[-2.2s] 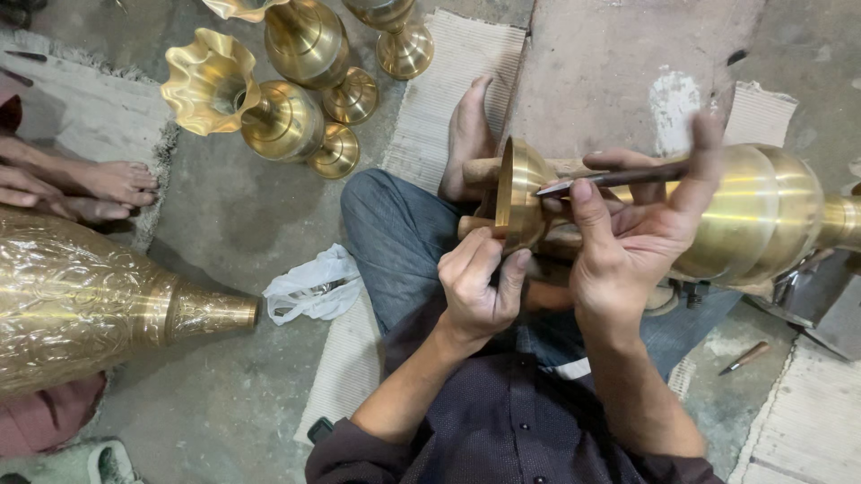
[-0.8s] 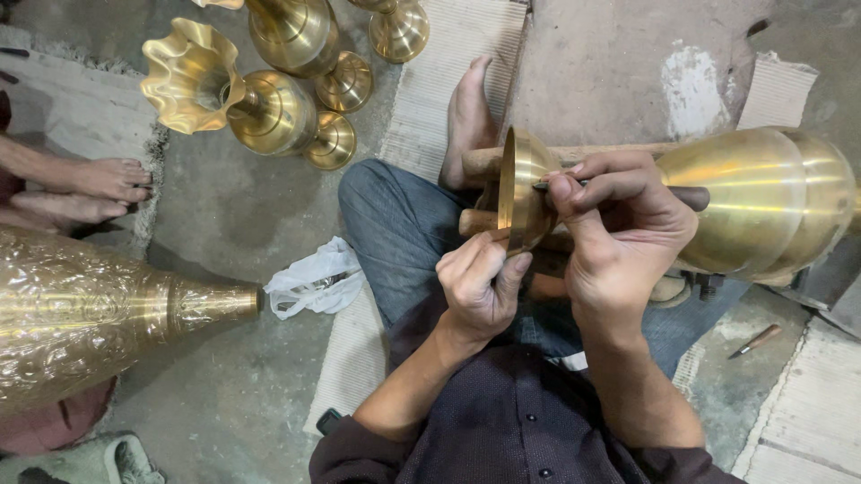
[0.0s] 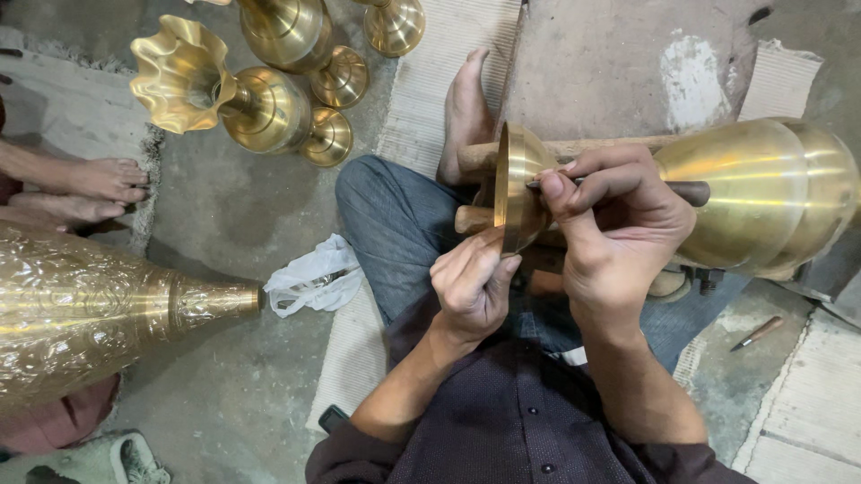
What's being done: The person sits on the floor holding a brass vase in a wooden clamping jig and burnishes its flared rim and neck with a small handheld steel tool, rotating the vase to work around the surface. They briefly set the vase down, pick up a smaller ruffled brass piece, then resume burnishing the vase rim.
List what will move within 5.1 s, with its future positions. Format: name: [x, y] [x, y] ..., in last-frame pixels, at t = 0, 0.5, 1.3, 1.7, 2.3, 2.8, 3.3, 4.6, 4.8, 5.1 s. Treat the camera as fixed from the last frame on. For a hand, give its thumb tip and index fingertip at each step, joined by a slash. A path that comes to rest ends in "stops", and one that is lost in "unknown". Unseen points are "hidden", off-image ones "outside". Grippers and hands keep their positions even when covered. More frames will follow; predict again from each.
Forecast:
steel tool with dark handle: [616, 188] [616, 195] [616, 199] [615, 190] [615, 198] [616, 195] [614, 199] [614, 196] [614, 200] [611, 206]
left hand: [520, 249]/[511, 237] [520, 251]/[511, 238] [522, 249]/[513, 240] [521, 250]/[510, 242] [518, 247]/[509, 246] [518, 253]/[507, 244] [513, 243]/[495, 262] [514, 251]/[498, 245] [515, 251]/[501, 249] [510, 236]/[495, 256]
right hand: [550, 174]/[569, 207] [547, 183]/[571, 224] [544, 189]/[568, 230] [549, 181]/[574, 219] [541, 190]/[571, 231] [544, 189]/[571, 228] [539, 190]/[569, 235] [539, 189]/[575, 235] [538, 192]/[576, 239] [535, 197]/[573, 251]

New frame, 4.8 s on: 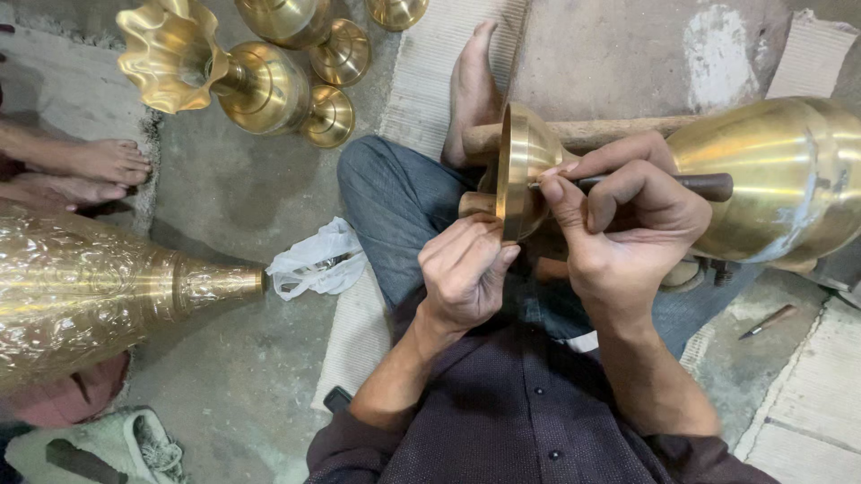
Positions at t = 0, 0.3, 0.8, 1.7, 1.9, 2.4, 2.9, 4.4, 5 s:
right hand: [548, 177]/[586, 227] [544, 182]/[583, 240] [549, 180]/[591, 233] [550, 175]/[596, 227] [544, 177]/[591, 238] [548, 174]/[600, 231] [544, 180]/[601, 240] [547, 177]/[605, 231] [542, 176]/[606, 242]

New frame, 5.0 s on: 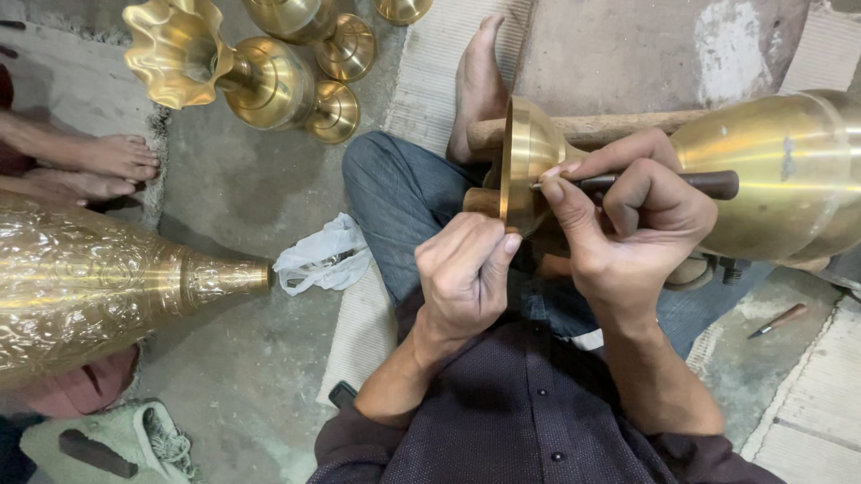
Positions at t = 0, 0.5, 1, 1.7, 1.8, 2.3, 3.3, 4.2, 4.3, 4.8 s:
steel tool with dark handle: [632, 184] [630, 176] [633, 183] [634, 178] [634, 181] [635, 180] [632, 175] [632, 181] [634, 181] [651, 209]
left hand: [518, 225]/[511, 233] [514, 237]/[503, 225] [518, 226]/[508, 225] [518, 237]/[512, 223] [519, 239]/[513, 225] [521, 230]/[509, 234] [517, 225]/[503, 236] [521, 213]/[499, 238] [522, 211]/[500, 237] [501, 217]/[491, 212]
right hand: [549, 172]/[613, 239] [551, 165]/[610, 225] [550, 175]/[614, 237] [551, 171]/[613, 229] [551, 170]/[616, 228] [550, 174]/[618, 230] [553, 167]/[618, 221] [548, 173]/[615, 236] [545, 169]/[614, 236] [586, 196]/[644, 254]

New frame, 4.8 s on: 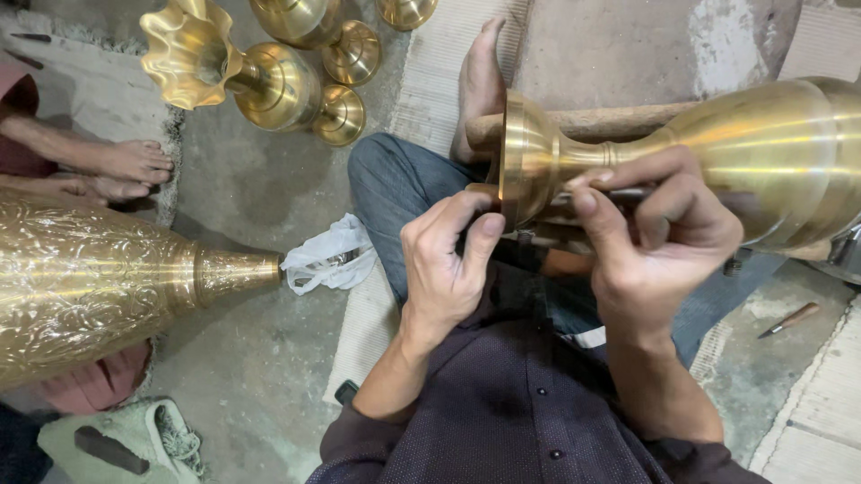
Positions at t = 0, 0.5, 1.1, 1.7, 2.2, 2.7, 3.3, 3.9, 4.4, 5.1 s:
large smooth brass vase: [721, 169] [698, 166] [698, 166] [698, 166] [711, 185] [710, 167] [708, 167] [710, 165] stops
steel tool with dark handle: [646, 199] [654, 281] [630, 291] [628, 273] [625, 178] [623, 182] [623, 179] [625, 174] stops
left hand: [499, 210]/[490, 206] [460, 231]/[463, 230] [464, 230]/[463, 230] [480, 246]/[477, 228] [512, 233]/[503, 229] [512, 232]/[506, 223] [518, 230]/[506, 230] stops
right hand: [582, 187]/[641, 244] [587, 272]/[634, 320] [569, 289]/[607, 322] [560, 275]/[608, 313] [552, 170]/[602, 214] [549, 170]/[594, 232] [549, 165]/[599, 224] [553, 162]/[607, 220] [549, 166]/[606, 226] [551, 160]/[611, 218]

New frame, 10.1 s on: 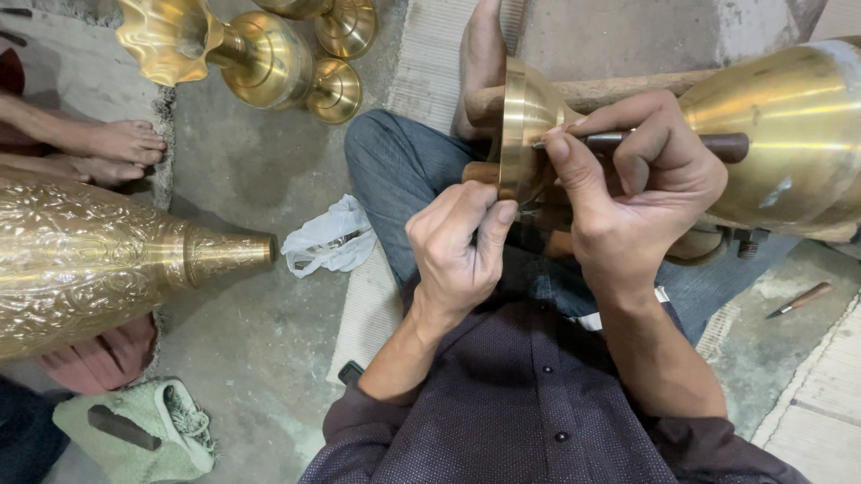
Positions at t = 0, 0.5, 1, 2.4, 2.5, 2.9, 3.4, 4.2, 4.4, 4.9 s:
left hand: [512, 194]/[494, 201] [516, 209]/[503, 211] [517, 191]/[501, 200] [518, 208]/[499, 219] [518, 208]/[502, 214] [518, 197]/[503, 206] [516, 204]/[502, 213] [519, 206]/[508, 198] [518, 209]/[505, 209] [514, 197]/[498, 209]

